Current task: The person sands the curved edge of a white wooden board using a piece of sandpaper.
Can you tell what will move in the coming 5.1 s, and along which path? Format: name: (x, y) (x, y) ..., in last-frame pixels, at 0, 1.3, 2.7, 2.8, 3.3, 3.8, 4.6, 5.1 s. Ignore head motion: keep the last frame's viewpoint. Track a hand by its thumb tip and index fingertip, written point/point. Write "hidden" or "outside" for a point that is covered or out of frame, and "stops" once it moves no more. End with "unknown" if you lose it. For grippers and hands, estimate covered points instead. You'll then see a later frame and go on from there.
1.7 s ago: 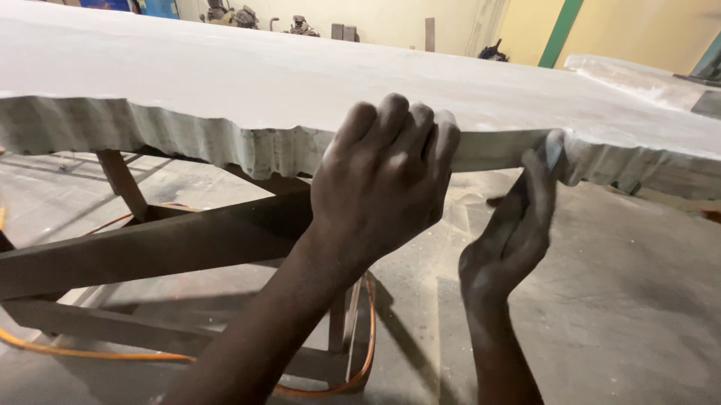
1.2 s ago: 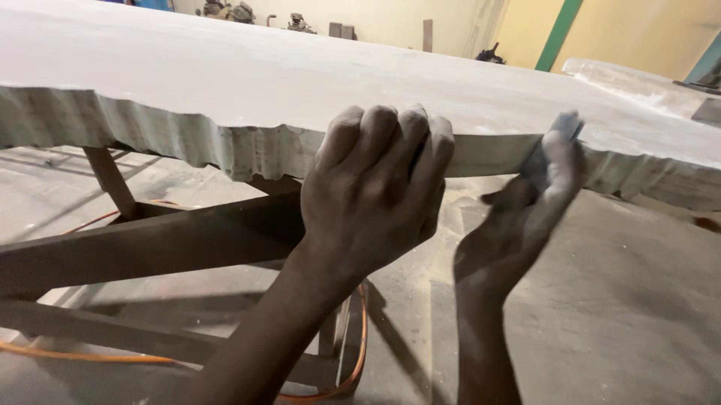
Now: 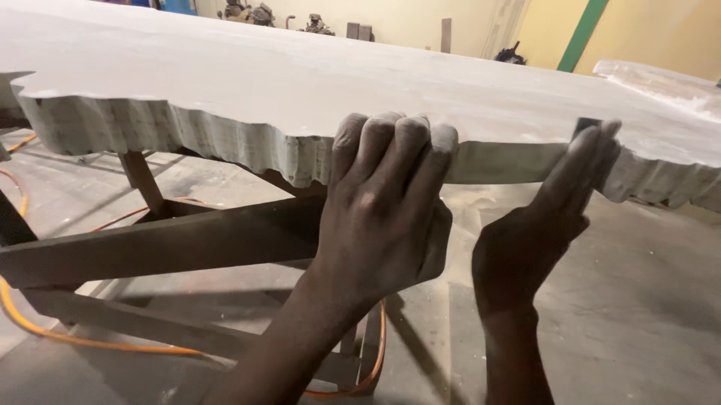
folded grey sandpaper: (587, 135) (587, 165) (494, 144) (483, 150) (492, 135) (484, 236) (440, 186) (435, 211)
left hand: (432, 196)/(445, 126) (436, 182)/(455, 140) (427, 197)/(454, 141) (429, 196)/(456, 141) (420, 198)/(443, 135) (416, 198)/(442, 136) (316, 113)/(304, 124) (320, 110)/(303, 127)
right hand: (491, 172)/(562, 134) (495, 198)/(543, 139) (439, 194)/(491, 147) (430, 199)/(480, 147) (424, 184)/(484, 134) (445, 264)/(481, 214) (410, 243)/(474, 147) (406, 257)/(438, 187)

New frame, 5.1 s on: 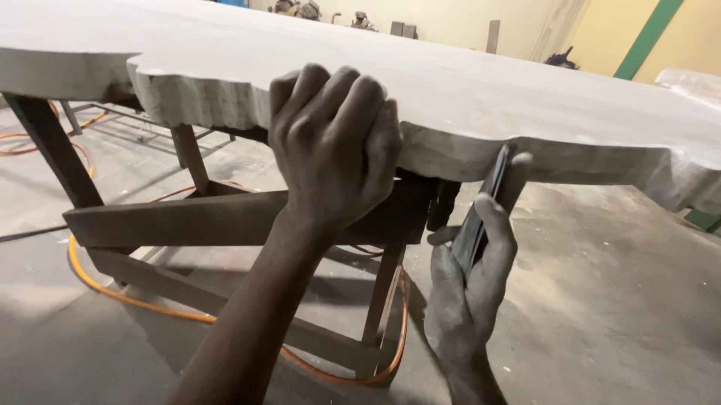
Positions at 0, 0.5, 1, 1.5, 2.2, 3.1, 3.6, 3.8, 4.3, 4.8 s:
folded grey sandpaper: (482, 208) (527, 92) (444, 154) (484, 96) (496, 109) (450, 113) (449, 132) (448, 213) (421, 242) (399, 266)
left hand: (392, 104)/(373, 119) (382, 119)/(371, 117) (369, 109)/(365, 109) (369, 114)/(364, 111) (368, 120)/(364, 110) (357, 122)/(352, 113) (356, 129)/(354, 115) (352, 126)/(356, 114) (358, 130)/(353, 108) (363, 137)/(361, 114)
right hand: (449, 250)/(489, 184) (461, 192)/(482, 139) (438, 197)/(475, 140) (438, 192)/(454, 135) (404, 170)/(448, 128) (390, 177)/(415, 124) (386, 213)/(415, 155) (429, 266)/(449, 193) (406, 219)/(407, 150) (406, 274)/(438, 222)

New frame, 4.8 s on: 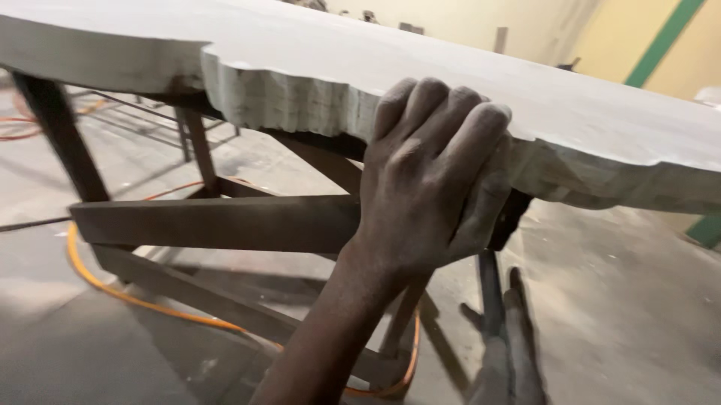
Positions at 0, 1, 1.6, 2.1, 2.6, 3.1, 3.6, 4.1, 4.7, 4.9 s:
folded grey sandpaper: (490, 292) (580, 312) (603, 149) (586, 92) (520, 211) (525, 223) (530, 211) (563, 199) (617, 179) (539, 199)
left hand: (502, 156)/(493, 127) (503, 170)/(523, 119) (564, 238)/(628, 208) (564, 223)/(640, 137) (502, 270)/(531, 216) (494, 285)/(532, 225) (510, 309)/(544, 235) (524, 388)/(607, 381) (406, 153)/(445, 92) (409, 155)/(443, 95)
right hand: (494, 301)/(545, 248) (552, 310)/(581, 268) (570, 184)/(556, 135) (528, 104)/(504, 74) (532, 100)/(507, 58) (545, 77)/(529, 35) (563, 72)/(552, 21) (651, 175)/(664, 89) (558, 252)/(628, 162) (496, 257)/(544, 180)

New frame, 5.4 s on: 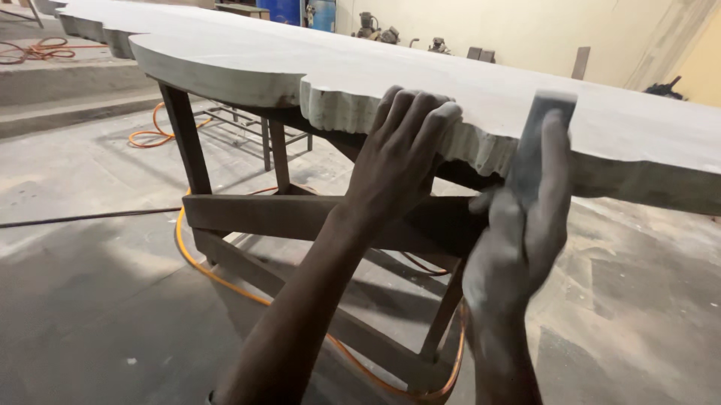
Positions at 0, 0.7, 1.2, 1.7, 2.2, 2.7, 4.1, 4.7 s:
folded grey sandpaper: (537, 146) (525, 138) (498, 148) (504, 199) (489, 228) (506, 214) (470, 170) (473, 125)
right hand: (498, 216)/(547, 145) (492, 211)/(535, 137) (477, 209)/(494, 143) (471, 253)/(487, 190) (458, 281)/(477, 233) (474, 254)/(501, 206) (461, 199)/(455, 148) (465, 191)/(469, 138)

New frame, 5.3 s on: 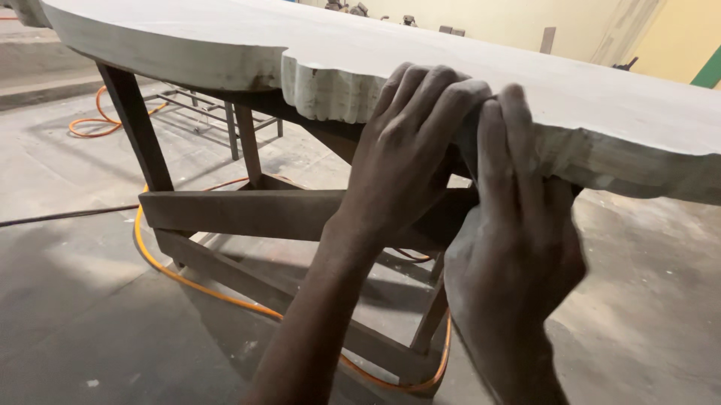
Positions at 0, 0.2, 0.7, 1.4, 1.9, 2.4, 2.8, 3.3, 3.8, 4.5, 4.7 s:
folded grey sandpaper: (473, 141) (483, 183) (532, 112) (540, 119) (547, 124) (545, 108) (546, 93) (527, 105) (554, 117) (557, 93) (507, 214)
left hand: (465, 140)/(482, 86) (463, 136)/(487, 49) (454, 137)/(491, 59) (464, 319)/(516, 273) (532, 205)/(554, 141) (526, 193)/(543, 111) (529, 199)/(557, 110) (510, 222)/(528, 163) (527, 190)/(560, 111) (527, 203)/(540, 137) (519, 272)/(518, 194)
right hand: (497, 204)/(493, 135) (480, 252)/(475, 185) (537, 222)/(554, 165) (490, 258)/(467, 221) (528, 117)/(489, 85) (546, 60)/(506, 22) (538, 81)/(514, 60) (550, 82)/(515, 43) (543, 88)/(519, 43) (557, 76)/(527, 43) (552, 80)/(518, 43)

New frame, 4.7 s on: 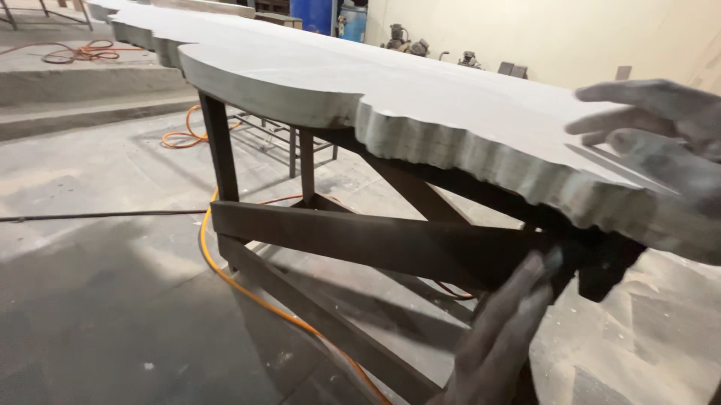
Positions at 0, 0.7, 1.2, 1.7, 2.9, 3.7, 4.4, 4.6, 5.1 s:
folded grey sandpaper: (549, 264) (511, 277) (479, 248) (459, 276) (565, 169) (487, 179) (488, 196) (494, 192) (470, 176)
left hand: (558, 321)/(560, 248) (485, 314)/(498, 291) (504, 296)/(538, 265) (422, 316)/(479, 289) (481, 178)/(507, 129) (462, 176)/(487, 119) (435, 165)/(444, 109) (436, 162)/(445, 109) (418, 157)/(430, 104)
right hand: (609, 138)/(576, 101) (565, 167)/(561, 121) (535, 198)/(551, 151) (473, 288)/(518, 241) (529, 197)/(562, 180) (483, 181)/(509, 155) (473, 237)/(498, 201) (481, 213)/(506, 180) (464, 181)/(496, 146)

